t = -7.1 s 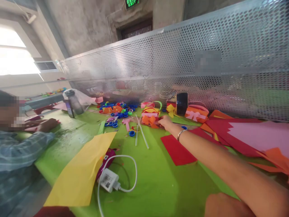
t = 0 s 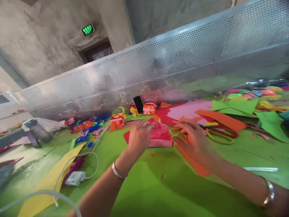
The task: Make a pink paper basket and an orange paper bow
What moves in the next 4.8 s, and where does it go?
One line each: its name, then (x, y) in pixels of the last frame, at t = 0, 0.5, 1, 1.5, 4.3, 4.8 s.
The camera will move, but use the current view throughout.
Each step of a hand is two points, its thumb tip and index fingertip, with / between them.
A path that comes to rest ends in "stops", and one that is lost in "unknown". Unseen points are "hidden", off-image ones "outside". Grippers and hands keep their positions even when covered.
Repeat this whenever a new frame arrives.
pink folded paper basket: (159, 135) (156, 145) (156, 142) (157, 145) (163, 155) (162, 159)
left hand: (152, 128)/(155, 129) (145, 139)/(150, 136) (149, 144)/(147, 145) (150, 150)/(151, 152) (154, 163)/(148, 169) (150, 163)/(152, 167)
right hand: (175, 136)/(174, 129) (172, 148)/(168, 146) (168, 149)/(167, 148) (169, 151)/(164, 152) unknown

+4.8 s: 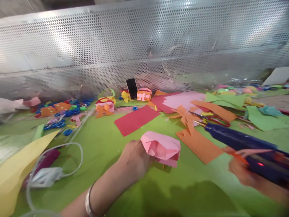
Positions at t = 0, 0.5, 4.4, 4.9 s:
pink folded paper basket: (162, 148) (170, 139) (177, 162) (179, 168)
dark blue hot glue gun: hidden (192, 124) (253, 187) (229, 173)
left hand: (149, 153)/(150, 157) (157, 155)/(163, 143) (161, 173)/(166, 170) (170, 177)/(168, 178)

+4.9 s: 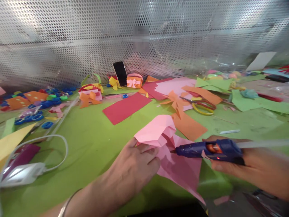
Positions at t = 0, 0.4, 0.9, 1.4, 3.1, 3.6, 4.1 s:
pink folded paper basket: (168, 151) (166, 148) (168, 146) (168, 146) hidden (169, 144) (170, 145)
dark blue hot glue gun: (211, 150) (202, 146) (200, 141) (204, 144) hidden (199, 132) hidden
right hand: (208, 159)/(205, 160) (198, 153)/(194, 152) (196, 146)/(193, 148) (205, 150)/(208, 152) unknown

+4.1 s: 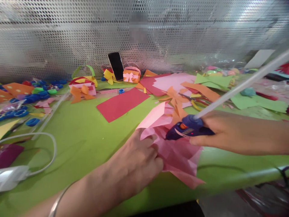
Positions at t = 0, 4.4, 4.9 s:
pink folded paper basket: (168, 145) (149, 136) (148, 129)

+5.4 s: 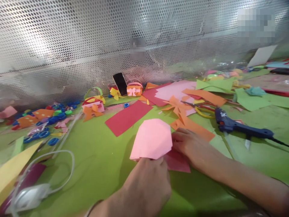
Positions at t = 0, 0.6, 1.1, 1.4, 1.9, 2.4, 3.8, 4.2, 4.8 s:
pink folded paper basket: (156, 143) (157, 143) (156, 139) (158, 144) (153, 133) (144, 131) (148, 132) (148, 134) (141, 131)
dark blue hot glue gun: (236, 126) (236, 126) (236, 126) (236, 126) (232, 121) (228, 115) stops
left hand: (158, 171)/(161, 169) (159, 163)/(162, 162) (160, 145)/(172, 142) (150, 154)/(156, 123) (134, 132)/(143, 120) (137, 129)/(138, 128) (140, 127)/(133, 128) (140, 133)/(136, 127) (135, 129)/(130, 124)
right hand: (171, 149)/(174, 155) (190, 149)/(176, 153) (189, 149)/(173, 149) (186, 148)/(179, 154) unknown

